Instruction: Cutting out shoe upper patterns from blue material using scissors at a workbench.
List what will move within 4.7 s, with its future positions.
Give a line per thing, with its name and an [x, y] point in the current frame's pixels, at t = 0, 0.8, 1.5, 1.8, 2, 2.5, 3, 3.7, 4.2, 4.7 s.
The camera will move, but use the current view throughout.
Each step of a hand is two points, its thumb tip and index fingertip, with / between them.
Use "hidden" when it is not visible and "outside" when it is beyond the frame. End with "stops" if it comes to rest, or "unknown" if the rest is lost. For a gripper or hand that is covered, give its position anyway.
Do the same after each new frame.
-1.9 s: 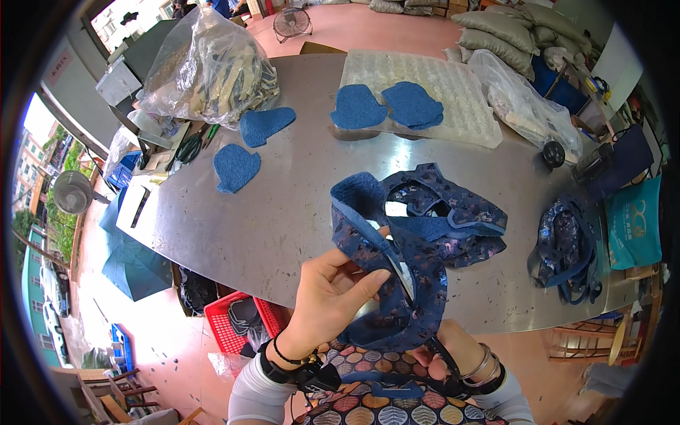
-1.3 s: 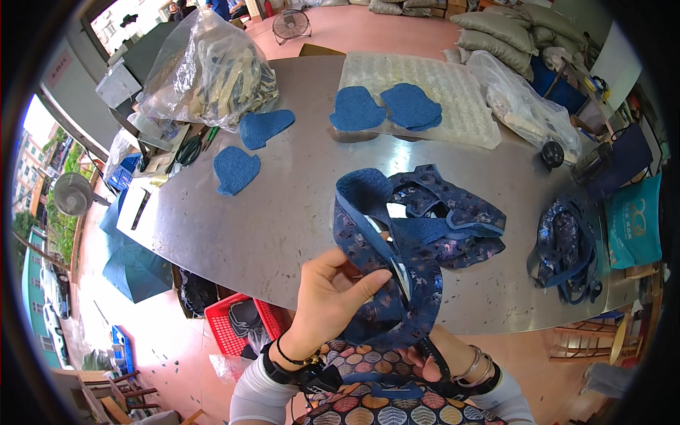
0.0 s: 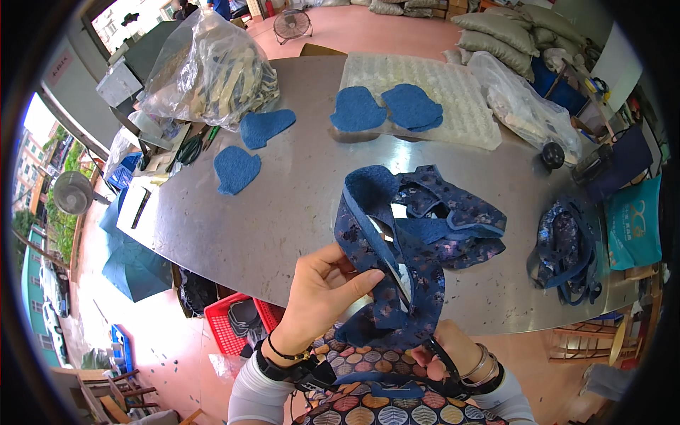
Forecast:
left hand: [376, 273]/[377, 252] [389, 291]/[393, 251] [390, 291]/[392, 242] [381, 282]/[384, 251] [378, 281]/[383, 253] [393, 294]/[392, 239] [394, 287]/[395, 241] [390, 278]/[393, 252] [388, 280]/[391, 241] [372, 264]/[384, 246]
right hand: [424, 377]/[405, 325] [429, 375]/[405, 348] [408, 365]/[404, 329] [410, 363]/[406, 326] [417, 366]/[402, 329] [444, 370]/[403, 338] [412, 354]/[404, 321] [440, 374]/[399, 316] [430, 374]/[407, 328] [422, 370]/[406, 330]

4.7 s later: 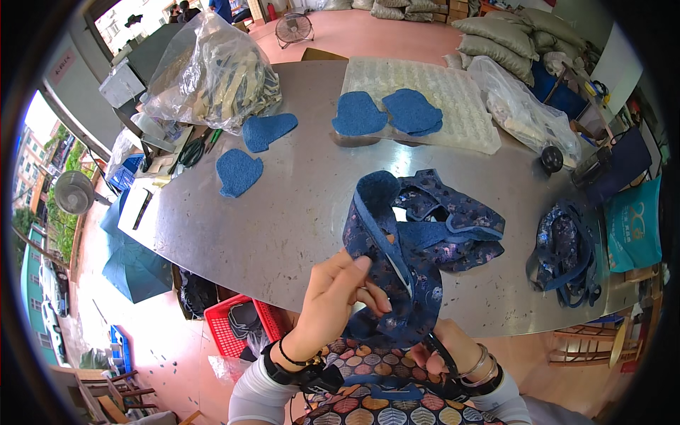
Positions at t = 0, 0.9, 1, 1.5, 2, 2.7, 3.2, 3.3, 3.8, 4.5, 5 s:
navy floral shoe upper piece: [387, 261] [392, 257] [391, 258] [389, 257] [394, 261] [395, 264] [397, 267] [397, 267] [400, 266] [403, 264] [411, 263]
left hand: [372, 265]/[384, 248] [387, 273]/[392, 254] [385, 273]/[390, 255] [384, 265]/[382, 242] [385, 274]/[382, 243] [389, 277]/[387, 236] [376, 259]/[380, 245] [381, 260]/[383, 246] [388, 265]/[388, 250] [387, 261]/[392, 252] [403, 271]/[404, 262]
right hand: [421, 370]/[405, 331] [424, 364]/[402, 321] [423, 368]/[402, 321] [420, 370]/[403, 325] [418, 372]/[398, 330] [428, 372]/[403, 323] [431, 362]/[401, 336] [431, 360]/[396, 335] [442, 370]/[400, 333] [428, 368]/[404, 325] [428, 367]/[403, 318]

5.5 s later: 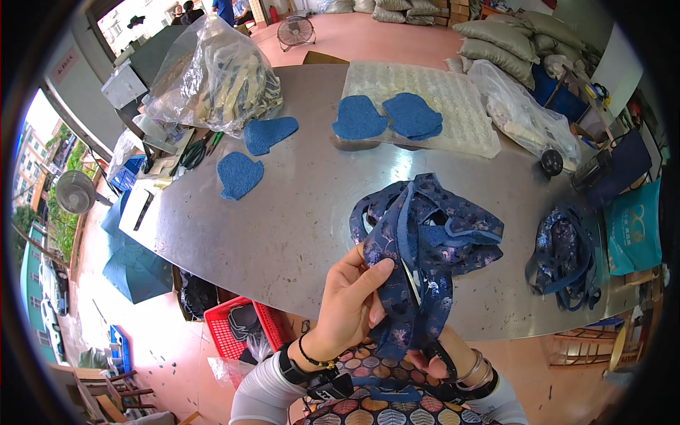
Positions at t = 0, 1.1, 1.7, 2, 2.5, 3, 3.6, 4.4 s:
navy floral shoe upper piece: [406, 267] [409, 268] [411, 271] [405, 270] [402, 274] [404, 277] [405, 280] [396, 282]
left hand: [383, 262]/[392, 249] [399, 272]/[400, 264] [390, 257]/[408, 250] [389, 253]/[399, 241] [393, 263]/[391, 252] [394, 266]/[393, 257] [394, 261]/[398, 243] [384, 256]/[389, 246]
right hand: [429, 366]/[403, 339] [426, 373]/[399, 325] [423, 373]/[401, 335] [429, 369]/[399, 333] [431, 371]/[396, 324] [416, 366]/[397, 323] [420, 366]/[398, 320] [421, 370]/[390, 329]

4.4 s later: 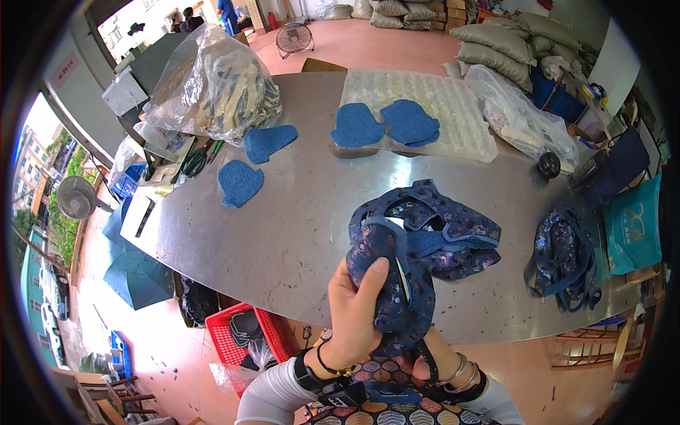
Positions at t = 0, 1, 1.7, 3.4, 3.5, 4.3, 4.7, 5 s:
navy floral shoe upper piece: [393, 287] [363, 268] [346, 276] [378, 364] [382, 366] [359, 346] [368, 342] [378, 304]
black-handled scissors: [410, 306] [404, 336] [399, 336] [414, 386] [416, 387] [410, 376] [414, 378] [425, 350]
left hand: [382, 262]/[386, 252] [365, 292]/[368, 267] [372, 295]/[364, 273] [377, 363]/[385, 335] [380, 358]/[385, 333] [386, 350]/[372, 327] [391, 346]/[378, 325] [412, 312]/[398, 288]
right hand: [420, 373]/[389, 333] [402, 359]/[396, 357] [403, 391]/[398, 358] outside/[400, 396] outside/[401, 396] [388, 413]/[398, 381] [411, 424]/[404, 375] [428, 402]/[404, 347]

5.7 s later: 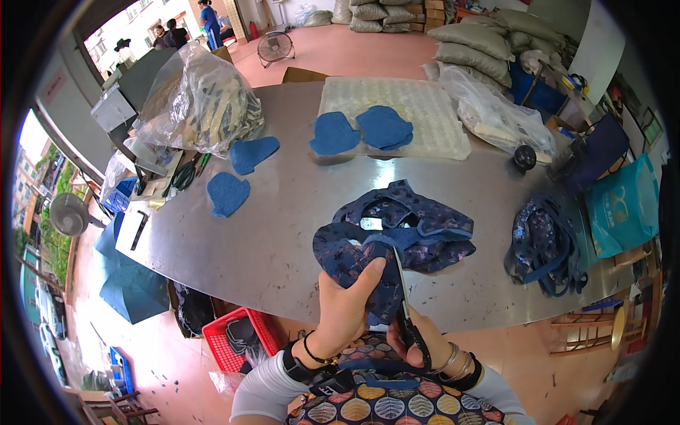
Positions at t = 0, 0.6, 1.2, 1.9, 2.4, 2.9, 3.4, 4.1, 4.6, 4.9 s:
navy floral shoe upper piece: [358, 261] [360, 266] [355, 262] [349, 263] [350, 260] [364, 264] [363, 262] [366, 256] stops
black-handled scissors: [407, 313] [410, 308] [412, 307] [419, 311] [422, 314] [422, 312] [428, 315] [433, 317] [437, 321] [436, 322]
left hand: [380, 262]/[374, 247] [387, 267]/[381, 257] [383, 265]/[377, 256] [381, 263]/[377, 258] [386, 269]/[383, 267] [402, 282]/[394, 284] [399, 286]/[391, 287] [391, 282]/[383, 286] [384, 288]/[380, 256] [383, 291]/[383, 254]
right hand: [418, 356]/[393, 327] [422, 355]/[390, 311] [425, 353]/[403, 322] [424, 358]/[415, 325] [414, 358]/[419, 329] [440, 354]/[411, 325] [443, 360]/[424, 331] [448, 366]/[437, 336] [437, 369]/[441, 338] [456, 363]/[443, 339]

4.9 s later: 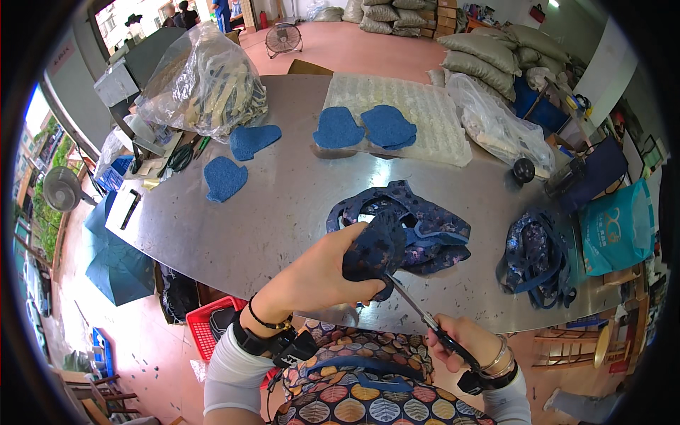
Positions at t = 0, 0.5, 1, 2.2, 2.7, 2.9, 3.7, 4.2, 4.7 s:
navy floral shoe upper piece: [373, 253] [378, 254] [382, 256] [385, 254] [391, 255] [389, 255] [384, 255] stops
black-handled scissors: [430, 323] [430, 323] [430, 322] [423, 323] [422, 327] [418, 327] [418, 325] [412, 318] [412, 318]
left hand: [383, 287]/[384, 250] [383, 290]/[384, 247] [383, 290]/[379, 239] [389, 273]/[395, 241] [395, 271]/[395, 237] [391, 268]/[392, 239] [390, 266]/[385, 237] stops
right hand: [451, 365]/[435, 341] [432, 358]/[433, 343] [435, 357]/[435, 342] [421, 369]/[425, 334] [415, 369]/[416, 337] [417, 362]/[412, 341] [412, 371]/[416, 341] [420, 367]/[408, 334] [420, 361]/[406, 334]

